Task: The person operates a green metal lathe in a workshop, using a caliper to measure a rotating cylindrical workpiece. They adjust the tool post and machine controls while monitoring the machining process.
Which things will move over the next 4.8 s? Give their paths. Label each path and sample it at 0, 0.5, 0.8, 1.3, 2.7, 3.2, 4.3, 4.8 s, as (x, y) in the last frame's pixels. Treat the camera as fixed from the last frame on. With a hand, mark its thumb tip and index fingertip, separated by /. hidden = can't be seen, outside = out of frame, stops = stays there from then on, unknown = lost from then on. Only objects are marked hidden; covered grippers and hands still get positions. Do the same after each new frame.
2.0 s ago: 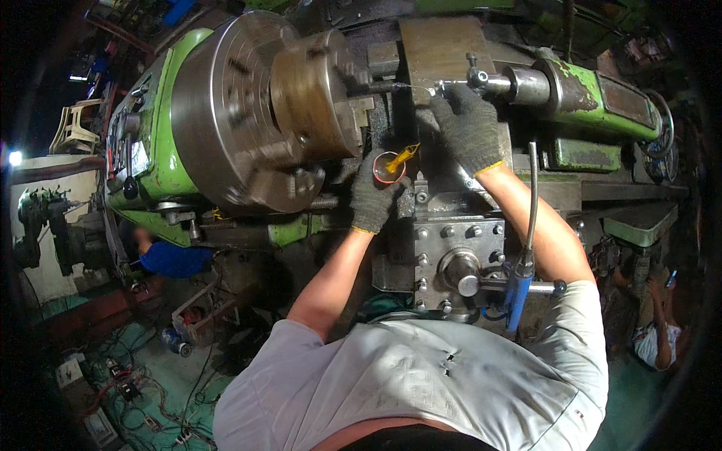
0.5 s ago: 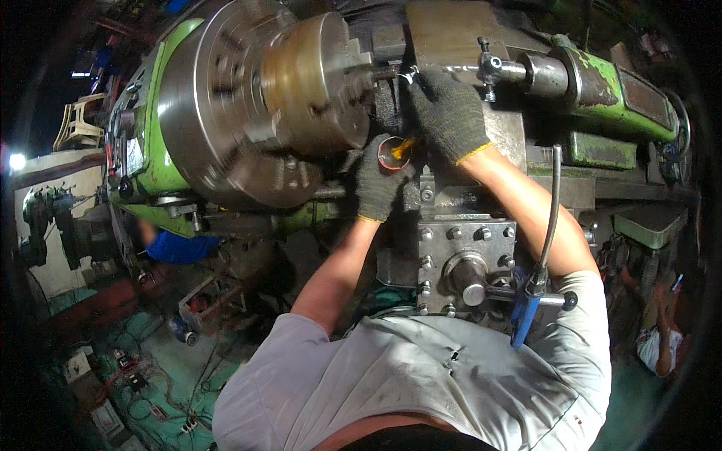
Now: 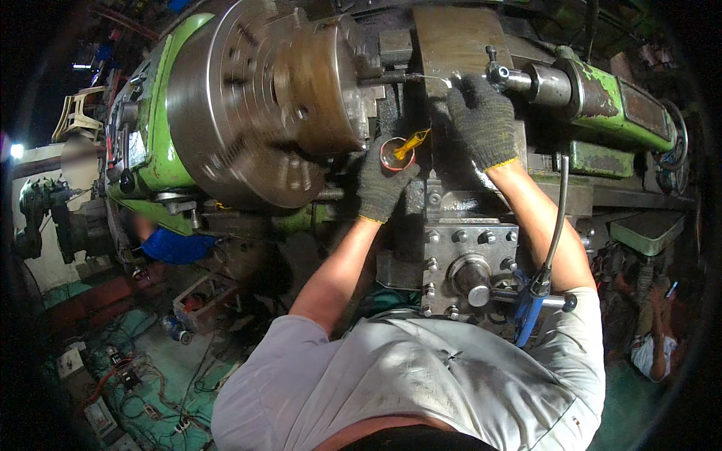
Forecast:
small red oil cup: (396, 154) (420, 134) (451, 138) (466, 145) (461, 111) (464, 90) stops
yellow-handled brush: (411, 143) (432, 127) (445, 134) (470, 150) (495, 111) (494, 74) (478, 72) (471, 57)
curled metal shaving: (435, 80) (469, 108) hidden hidden hidden hidden hidden hidden
left hand: (417, 169)/(393, 139) (434, 150)/(419, 120) (443, 143)/(447, 119) (459, 136)/(468, 120) (478, 130)/(461, 94) (480, 113)/(466, 74) (464, 105)/(466, 88) (467, 104)/(464, 80)
right hand: (454, 91)/(461, 85) (487, 127)/(486, 102) (476, 154)/(450, 135) (493, 151)/(502, 125) (521, 126)/(517, 112) (526, 94)/(527, 72) (518, 95)/(504, 66) (504, 49)/(492, 32)

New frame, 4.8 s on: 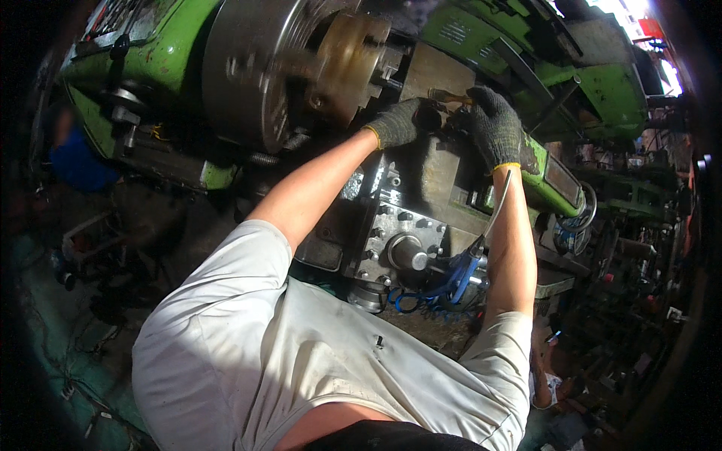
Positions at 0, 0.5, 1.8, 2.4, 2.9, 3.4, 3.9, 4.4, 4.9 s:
small red oil cup: (429, 117) (427, 119) (419, 180) stops
yellow-handled brush: (453, 98) (465, 106) (437, 185) stops
left hand: (426, 129)/(431, 111) (426, 138)/(427, 106) (367, 142)/(377, 135) (382, 231)/(370, 201) (381, 208)/(361, 207) (327, 204)/(323, 193) (337, 193)/(326, 190) (322, 212)/(307, 206) (337, 209)/(335, 203)
right hand: (479, 104)/(477, 90) (487, 113)/(487, 99) (483, 214)/(503, 194) (393, 350)/(395, 347) (448, 317)/(450, 313) (553, 208)/(556, 200) (574, 181)/(569, 173) (583, 274)/(578, 276) (565, 229)/(568, 227)

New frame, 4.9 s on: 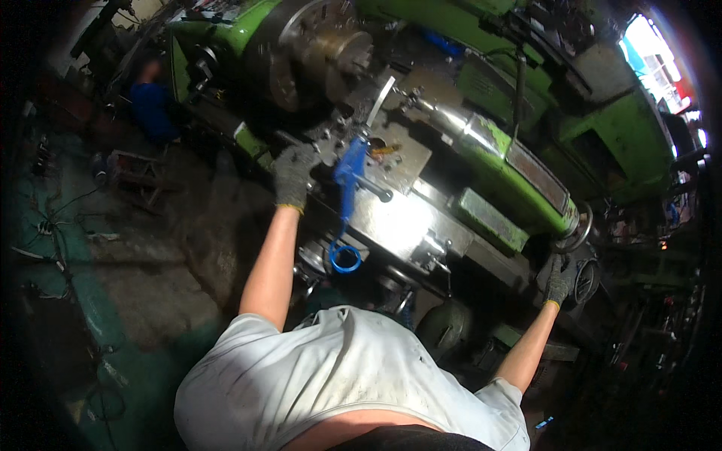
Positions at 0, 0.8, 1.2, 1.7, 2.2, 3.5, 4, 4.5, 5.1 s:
left hand: (308, 154)/(309, 151) (313, 157)/(312, 157) (323, 160)/(321, 157) (321, 158)/(318, 156) (322, 159)/(320, 156) (323, 162)/(321, 160) (324, 163)/(321, 163) (325, 164)/(322, 162) (329, 150)/(323, 150)
right hand: (558, 255)/(565, 256) (586, 219)/(589, 226) (590, 212)/(587, 216) (585, 210)/(582, 211) (582, 207)/(579, 206) (577, 204)/(584, 200) (582, 217)/(578, 224) (582, 221)/(584, 227) (556, 207)/(566, 203)

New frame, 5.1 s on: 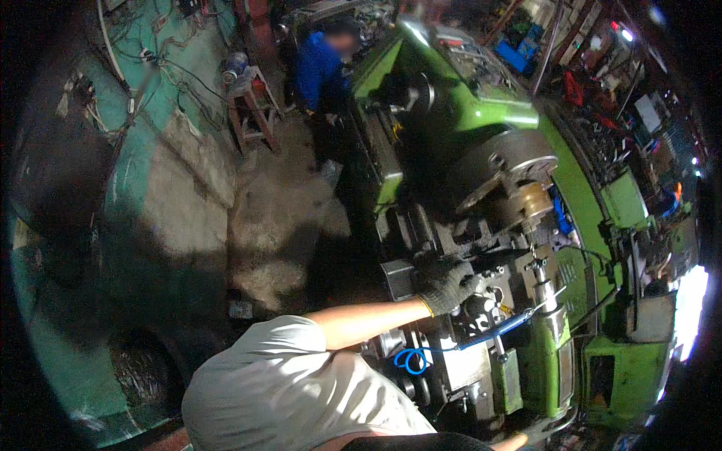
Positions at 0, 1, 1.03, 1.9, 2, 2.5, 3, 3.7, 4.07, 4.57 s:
left hand: (473, 280)/(469, 275) (286, 291)/(287, 284) (291, 290)/(293, 283) (285, 243)/(284, 240) (289, 235)/(288, 232) (289, 240)/(285, 237) (299, 233)/(297, 229) (324, 249)/(322, 247) (339, 247)/(336, 245) (356, 245)/(352, 243)
right hand: (555, 406)/(561, 406) (501, 403)/(508, 401) (505, 397)/(513, 394) (535, 342)/(535, 336) (534, 344)/(534, 339) (532, 354)/(530, 354) (518, 347)/(519, 352) (505, 345)/(504, 348) (506, 333)/(504, 330) (508, 359)/(512, 353)

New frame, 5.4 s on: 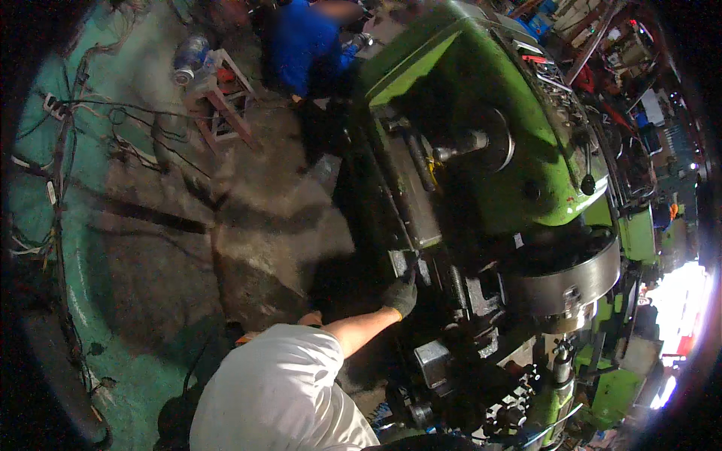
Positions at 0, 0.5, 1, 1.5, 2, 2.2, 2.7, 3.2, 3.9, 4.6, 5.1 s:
blue air blow gun: (530, 438) (530, 438) (419, 447) (387, 443) (520, 430) (566, 413) (563, 365) (553, 354) (573, 362) (550, 361) (559, 340)
thin control lever with black knob: (413, 266) (389, 272) stops
left hand: (415, 286)/(412, 267) (364, 304)/(366, 296) (419, 358)/(418, 368) (343, 362)/(339, 355) (457, 400)/(472, 380) (496, 437)/(525, 421) (503, 433)/(522, 421) (505, 427)/(522, 420) (504, 423)/(520, 419) (505, 423)/(522, 418) (496, 435)/(521, 425)
right hand: (520, 419)/(538, 422) (523, 423)/(535, 431) outside/(414, 439) (382, 449)/(377, 443) (505, 448)/(512, 440) (559, 413)/(570, 401) (554, 372)/(562, 360) (548, 361)/(560, 351) (572, 357)/(564, 352) (545, 369)/(554, 358) (554, 340)/(560, 333)

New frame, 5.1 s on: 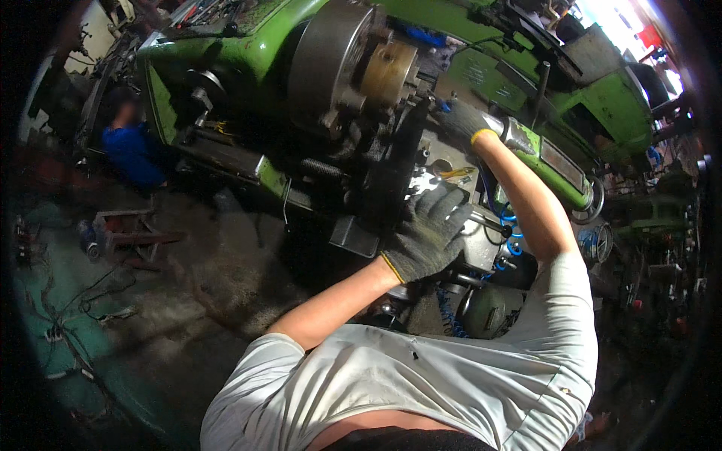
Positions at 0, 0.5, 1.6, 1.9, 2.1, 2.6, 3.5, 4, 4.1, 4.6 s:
yellow-handled brush: (457, 173) (457, 173) (457, 173) (457, 173) (457, 173) (457, 173) (459, 161) (460, 154) (459, 130) (449, 94)
blue air blow gun: (444, 108) (453, 134) (579, 226) (533, 198) (497, 203) (494, 207) (484, 213) stops
thin control lever with black knob: (285, 210) (285, 210) (282, 190) (280, 198) (281, 199) (284, 195) (281, 212) stops
left hand: (460, 241)/(469, 207) (345, 223)/(339, 205) (274, 188)/(286, 195) (292, 209)/(277, 209) (290, 206)/(279, 211) (295, 201)/(280, 198) (299, 238)/(289, 229) (295, 247)/(285, 241) (292, 248)/(282, 243) (293, 240)/(282, 238)
right hand: (434, 113)/(437, 104) (446, 142)/(453, 129) (576, 228)/(582, 214) (522, 202)/(542, 188) (488, 203)/(513, 185) (471, 220)/(505, 192) (459, 177)/(463, 173) (484, 159)/(483, 155) (487, 137)/(486, 134) (472, 94)/(472, 90)

